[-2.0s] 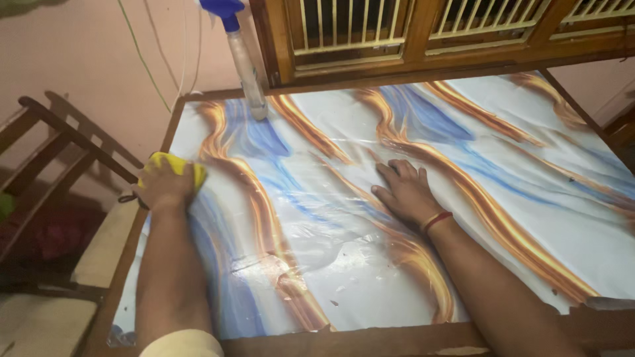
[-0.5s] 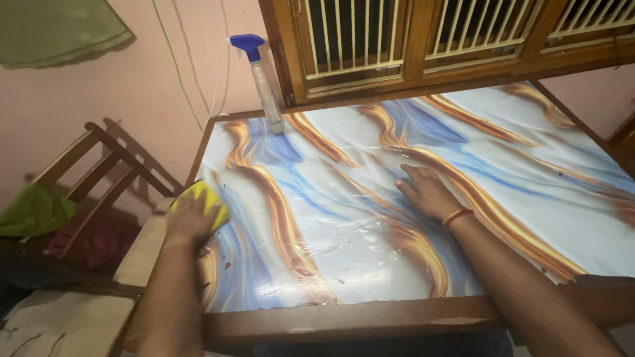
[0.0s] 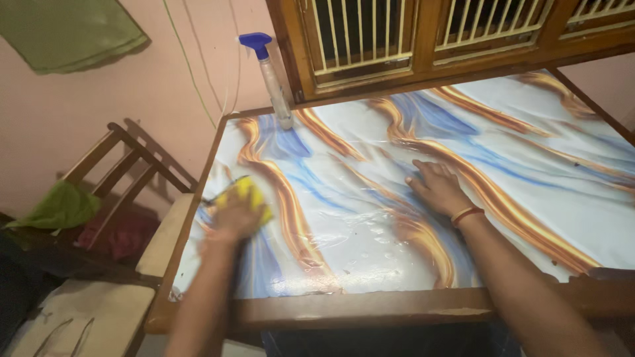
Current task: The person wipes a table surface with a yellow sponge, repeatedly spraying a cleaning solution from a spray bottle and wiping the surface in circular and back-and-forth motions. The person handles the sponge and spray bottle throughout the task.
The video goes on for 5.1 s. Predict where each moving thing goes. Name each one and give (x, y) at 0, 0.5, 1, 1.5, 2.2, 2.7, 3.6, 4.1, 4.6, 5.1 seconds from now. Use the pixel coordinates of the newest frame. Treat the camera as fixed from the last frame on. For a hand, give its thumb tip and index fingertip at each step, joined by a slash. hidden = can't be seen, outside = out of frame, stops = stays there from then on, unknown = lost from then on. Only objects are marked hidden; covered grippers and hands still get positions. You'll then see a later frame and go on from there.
yellow sponge cloth with black trim: (243, 202) (403, 208) (266, 198) (223, 210) (399, 214) (357, 174) (360, 131) (360, 113) (361, 134) (348, 167)
left hand: (264, 204)/(247, 186) (430, 224)/(422, 191) (279, 199)/(270, 182) (240, 207)/(226, 191) (411, 228)/(418, 199) (375, 179)/(370, 158) (380, 130)/(373, 115) (377, 110)/(369, 98) (382, 135)/(374, 119) (368, 170)/(360, 149)
right hand: (409, 181)/(414, 161) (417, 182)/(420, 163) (413, 183)/(419, 163) (409, 185)/(414, 166) (412, 184)/(417, 164) (406, 188)/(410, 167) (406, 152)/(412, 136) stops

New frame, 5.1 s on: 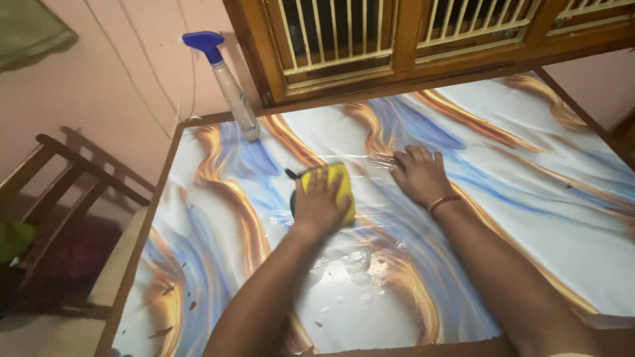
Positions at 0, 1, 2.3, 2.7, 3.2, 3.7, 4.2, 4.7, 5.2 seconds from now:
yellow sponge cloth with black trim: (324, 193) (348, 114) (359, 115) (343, 127) (314, 195) (331, 177) (362, 130) (302, 128) (266, 175)
left hand: (348, 197)/(337, 171) (369, 111)/(355, 95) (381, 112)/(368, 97) (364, 128)/(351, 111) (339, 201)/(328, 173) (358, 178)/(344, 154) (386, 129)/(374, 110) (323, 122)/(307, 109) (288, 175)/(275, 154)
right hand: (391, 170)/(396, 154) (390, 171)/(395, 152) (392, 172)/(397, 154) (392, 170)/(397, 154) (392, 173)/(397, 157) (404, 149)/(409, 135) (406, 141)/(413, 127) (409, 141)/(414, 127) (411, 140)/(416, 126)

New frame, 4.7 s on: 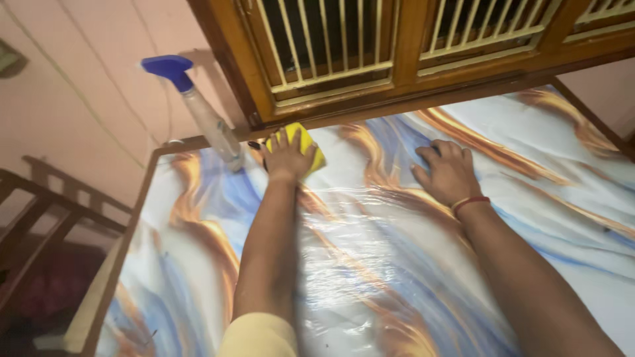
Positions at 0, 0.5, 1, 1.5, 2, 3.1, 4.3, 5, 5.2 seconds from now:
yellow sponge cloth with black trim: (293, 152) (252, 208) (208, 187) (239, 183) (263, 189) (271, 202) (269, 202) (268, 201) (270, 197)
clear spray bottle with blue trigger: (205, 116) (205, 116) (205, 116) (243, 111) (311, 123) (368, 218) (378, 241) (416, 242) (427, 243)
left hand: (316, 145)/(298, 129) (277, 209)/(263, 183) (225, 182)/(211, 165) (255, 183)/(258, 160) (284, 190)/(277, 163) (241, 191)/(240, 177) (240, 188)/(240, 174) (241, 188)/(236, 173) (253, 188)/(247, 174)
right hand: (414, 169)/(419, 152) (416, 168)/(421, 151) (356, 161)/(355, 138) (221, 117)/(244, 75) (287, 104)/(297, 89) (303, 199)/(296, 176) (311, 217)/(303, 197) (351, 218)/(339, 189) (361, 218)/(346, 188)

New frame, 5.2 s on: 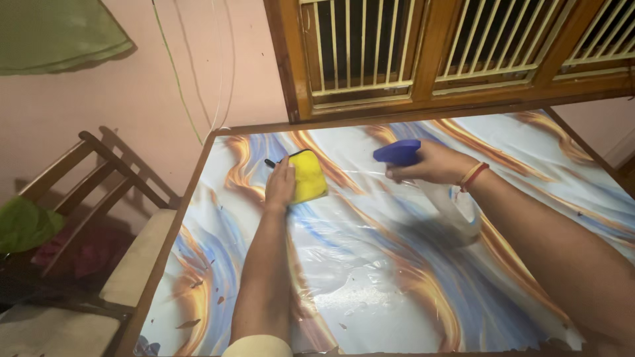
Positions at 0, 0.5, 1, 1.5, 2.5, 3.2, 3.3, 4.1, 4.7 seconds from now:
yellow sponge cloth with black trim: (304, 177) (299, 172) (302, 169) (302, 167) (308, 163) (364, 162) (394, 173) (371, 138) (357, 146)
clear spray bottle with blue trigger: (439, 193) (459, 178) (466, 143) (486, 117) (534, 94) (505, 101) stops
left hand: (292, 166)/(286, 156) (299, 170)/(286, 160) (299, 169)/(288, 156) (321, 170)/(302, 155) (334, 169)/(314, 153) (392, 173)/(377, 156) (404, 163)/(395, 143) (322, 159)/(311, 138) (315, 148)/(304, 139)
right hand: (390, 176)/(378, 158) (413, 161)/(407, 143) (446, 118)/(454, 111) (488, 79)/(500, 71) (528, 82)/(549, 74) (434, 142)/(438, 134) (399, 156)/(404, 152) (376, 132)/(381, 104) (346, 153)/(350, 138)

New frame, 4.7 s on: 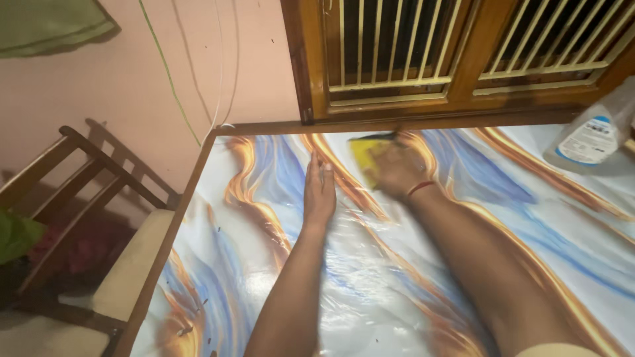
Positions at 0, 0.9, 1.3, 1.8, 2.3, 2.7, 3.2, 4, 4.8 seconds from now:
yellow sponge cloth with black trim: (377, 160) (363, 143) (386, 193) (455, 141) (385, 135) (387, 133) (380, 132) (263, 136) (224, 144)
left hand: (327, 164)/(314, 149) (331, 162)/(316, 148) (330, 162)/(314, 149) (335, 162)/(317, 149) (336, 163)/(320, 150) (374, 146)/(370, 128) (396, 131)/(390, 114) (277, 132)/(270, 118) (233, 147)/(221, 132)
right hand: (364, 169)/(369, 149) (348, 152)/(351, 132) (383, 220)/(377, 189) (428, 145)/(444, 127) (382, 122)/(392, 106) (398, 136)/(405, 121) (404, 141)/(409, 128) (338, 166)/(341, 149) (335, 176)/(337, 159)

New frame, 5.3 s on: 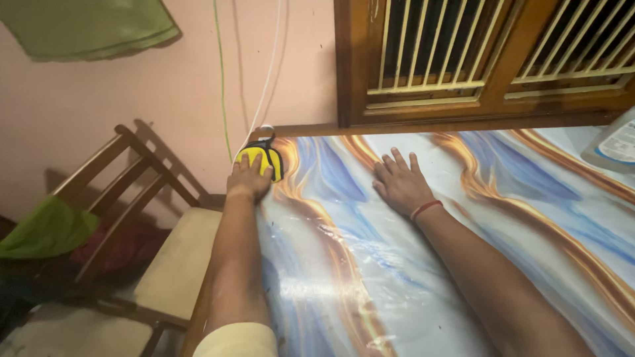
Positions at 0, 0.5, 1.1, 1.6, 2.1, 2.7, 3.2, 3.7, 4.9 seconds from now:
yellow sponge cloth with black trim: (259, 164) (252, 188) (237, 214) (236, 220) (234, 225) (229, 257) (232, 280) (251, 232) (429, 244)
left hand: (270, 168)/(258, 154) (265, 194)/(251, 176) (253, 223)/(239, 203) (248, 219)/(235, 204) (250, 226)/(237, 206) (247, 260)/(233, 236) (251, 283)/(238, 256) (271, 233)/(257, 211) (343, 198)/(343, 183)
right hand: (374, 183)/(377, 164) (390, 218)/(390, 197) (406, 237)/(408, 212) (410, 238)/(412, 218) (412, 239)/(414, 219) (435, 257)/(436, 232) (433, 265)/(435, 238) (434, 271)/(437, 244) (413, 254)/(423, 221)

